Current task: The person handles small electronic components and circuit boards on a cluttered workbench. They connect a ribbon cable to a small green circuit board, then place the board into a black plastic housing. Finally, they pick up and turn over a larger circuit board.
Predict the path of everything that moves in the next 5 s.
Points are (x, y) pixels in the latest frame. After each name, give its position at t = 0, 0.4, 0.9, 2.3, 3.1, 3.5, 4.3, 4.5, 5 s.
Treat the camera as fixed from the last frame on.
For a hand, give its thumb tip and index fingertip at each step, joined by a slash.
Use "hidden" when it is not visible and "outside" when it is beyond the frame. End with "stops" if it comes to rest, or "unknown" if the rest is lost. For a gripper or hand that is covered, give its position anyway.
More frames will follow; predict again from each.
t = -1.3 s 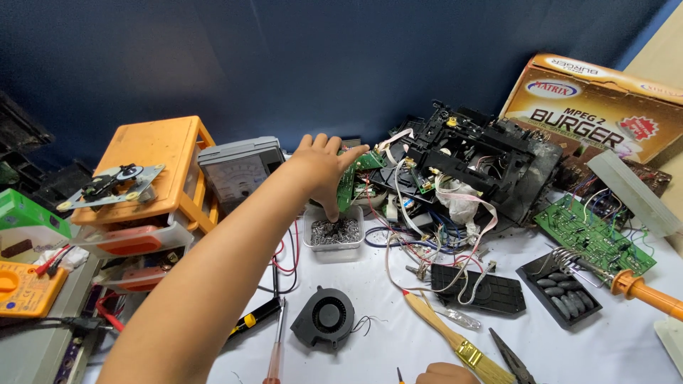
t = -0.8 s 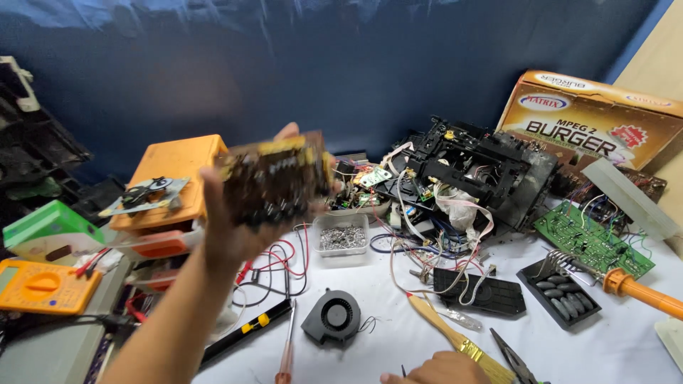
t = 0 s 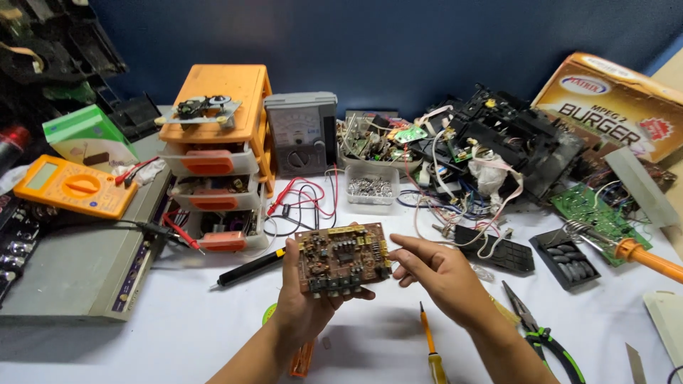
brown and green circuit board: (343, 258) (361, 262) (364, 260) (364, 260) (364, 258) (364, 259) (367, 257) (370, 256) (378, 260)
left hand: (290, 239)/(355, 231) (322, 246)/(344, 264) (337, 264)/(348, 247) (337, 267)/(348, 249) (336, 265)/(349, 247) (337, 267)/(348, 246) (331, 265)/(332, 244) (333, 266)/(338, 251) (331, 270)/(335, 253)
right hand: (400, 256)/(391, 237) (403, 263)/(400, 254) (407, 264)/(406, 252) (406, 259)/(401, 251) (405, 258)/(400, 247) (410, 260)/(401, 248) (411, 264)/(406, 249) (417, 263)/(410, 244) (431, 261)/(423, 242)

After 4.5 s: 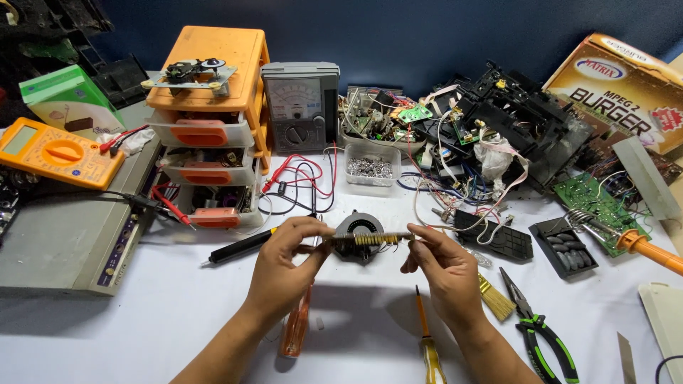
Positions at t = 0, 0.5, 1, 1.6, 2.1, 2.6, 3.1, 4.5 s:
brown and green circuit board: (367, 238) (376, 242) (372, 235) (373, 236) (372, 236) (392, 218) (368, 224) (371, 226)
left hand: (329, 247)/(334, 231) (327, 251)/(331, 233) (322, 243)/(330, 210) (323, 243)/(329, 209) (321, 242)/(329, 209) (302, 231)/(285, 178) (319, 238)/(324, 214) (242, 215)/(248, 200)
right hand: (415, 246)/(409, 227) (430, 245)/(423, 225) (420, 242)/(420, 219) (421, 241)/(421, 214) (420, 241)/(420, 216) (439, 230)/(446, 204) (409, 236)/(414, 213) (493, 236)/(491, 222)

